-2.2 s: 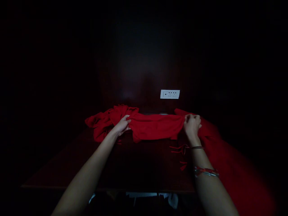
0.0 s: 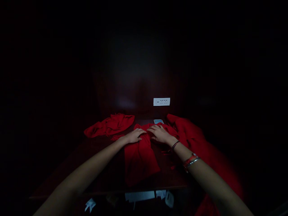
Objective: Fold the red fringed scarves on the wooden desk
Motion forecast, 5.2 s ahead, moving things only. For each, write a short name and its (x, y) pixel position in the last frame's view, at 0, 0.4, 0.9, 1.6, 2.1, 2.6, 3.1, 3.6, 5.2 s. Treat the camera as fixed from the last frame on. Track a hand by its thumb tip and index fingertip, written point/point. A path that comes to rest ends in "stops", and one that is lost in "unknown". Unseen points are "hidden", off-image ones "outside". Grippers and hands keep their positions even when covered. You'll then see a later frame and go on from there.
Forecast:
red fringed scarf: (142, 150) (143, 147) (147, 130) (140, 128) (146, 148) (145, 149) (147, 140) (148, 141) (125, 130)
left hand: (141, 138)/(147, 134) (139, 128)/(140, 129) (129, 122)/(130, 121) (124, 124)/(127, 124) (127, 134)/(132, 130) (130, 134)/(131, 135) (129, 131)/(131, 128) (144, 145)/(144, 142) (117, 127)/(116, 128)
right hand: (153, 136)/(148, 131) (159, 116)/(157, 117) (168, 121)/(164, 118) (160, 118)/(157, 118) (160, 131)/(155, 126) (154, 132)/(153, 133) (162, 130)/(160, 126) (160, 134)/(158, 133) (162, 133)/(160, 132)

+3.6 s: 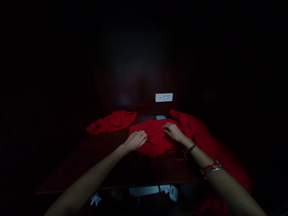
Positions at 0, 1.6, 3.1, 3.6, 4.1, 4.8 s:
red fringed scarf: (152, 137) (129, 126) (137, 135) (132, 138) (133, 152) (130, 153)
left hand: (148, 141)/(147, 139) (120, 124)/(119, 124) (128, 136)/(129, 132) (147, 147)/(150, 141) (146, 138)/(147, 134) (144, 143)/(144, 141)
right hand: (164, 130)/(161, 129) (167, 129)/(164, 128) (218, 90)/(215, 87) (181, 126)/(178, 122) (180, 164)/(181, 163) (163, 143)/(160, 141)

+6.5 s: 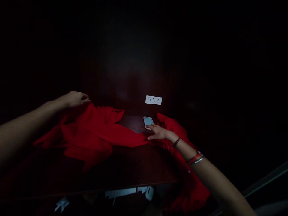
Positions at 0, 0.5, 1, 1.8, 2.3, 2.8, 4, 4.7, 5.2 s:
red fringed scarf: (94, 131) (91, 135) (98, 116) (120, 129) (109, 132) (108, 138) (100, 138) stops
left hand: (91, 100)/(87, 102) (77, 108)/(75, 109) (59, 85)/(52, 82) (99, 101)/(96, 101) (89, 112)/(90, 111) unknown
right hand: (149, 137)/(147, 126) (153, 128)/(151, 127) (186, 109)/(184, 109) (179, 106)/(177, 107) (188, 122)/(181, 123) (168, 124)/(167, 124) (178, 126)/(178, 127) (182, 138)/(178, 138) (179, 140)/(178, 141)

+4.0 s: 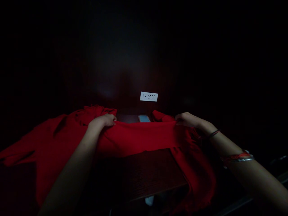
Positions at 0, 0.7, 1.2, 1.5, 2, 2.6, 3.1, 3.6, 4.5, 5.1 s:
red fringed scarf: (86, 144) (87, 145) (87, 146) (87, 146) (88, 147) (86, 147) (91, 143) (105, 140) (93, 140) (94, 142)
left hand: (116, 125)/(116, 125) (144, 134)/(144, 135) (142, 132)/(144, 133) (143, 129)/(144, 131) (144, 129)/(148, 132) (149, 128)/(149, 129) (144, 116)/(146, 118) (132, 116)/(131, 118) (132, 120)/(132, 119) (142, 147)/(150, 141)
right hand: (178, 123)/(177, 124) (182, 137)/(178, 137) (180, 139)/(179, 140) (176, 144)/(176, 140) (166, 153)/(165, 144) (175, 140)/(175, 140) (192, 125)/(194, 127) (214, 105)/(210, 108) (184, 114)/(181, 114) (165, 130)/(163, 128)

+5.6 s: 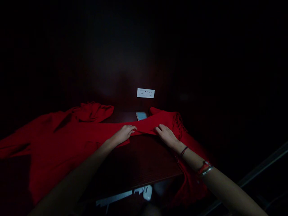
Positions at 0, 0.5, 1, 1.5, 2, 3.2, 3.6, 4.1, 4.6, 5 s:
red fringed scarf: (79, 143) (82, 141) (79, 139) (77, 139) (77, 139) (83, 138) (83, 138) (82, 138) (84, 138) (85, 138)
left hand: (134, 131)/(137, 131) (127, 130)/(138, 129) (131, 125)/(133, 122) (121, 121)/(121, 122) (128, 127)/(131, 123) (149, 111)/(149, 117) (151, 116)/(151, 119) (157, 123)/(157, 121) (155, 120)/(156, 123) (155, 117)/(157, 120)
right hand: (159, 133)/(155, 130) (167, 123)/(164, 119) (180, 116)/(177, 114) (172, 118)/(171, 119) (173, 117)/(168, 118) (173, 125)/(171, 118) (175, 116)/(176, 120) (170, 118)/(171, 122) (175, 119)/(173, 122) (179, 117)/(177, 120)

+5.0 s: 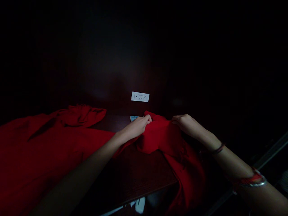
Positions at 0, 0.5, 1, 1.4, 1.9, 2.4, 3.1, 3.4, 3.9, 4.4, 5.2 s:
red fringed scarf: (70, 146) (72, 146) (68, 145) (61, 144) (60, 149) (59, 148) (63, 148) stops
left hand: (150, 122)/(152, 125) (141, 125)/(142, 128) (132, 126)/(132, 129) (107, 130)/(106, 134) (112, 130)/(111, 133) (112, 129)/(112, 132) (119, 132)/(120, 133) stops
right hand: (174, 121)/(172, 125) (168, 131)/(168, 134) (146, 135)/(147, 132) (128, 132)/(128, 134) (131, 131)/(130, 132) (135, 131)/(133, 132) (133, 131)/(131, 132) (135, 133)/(133, 134) (128, 135)/(126, 132) (133, 130)/(131, 130) (136, 128)/(134, 129)

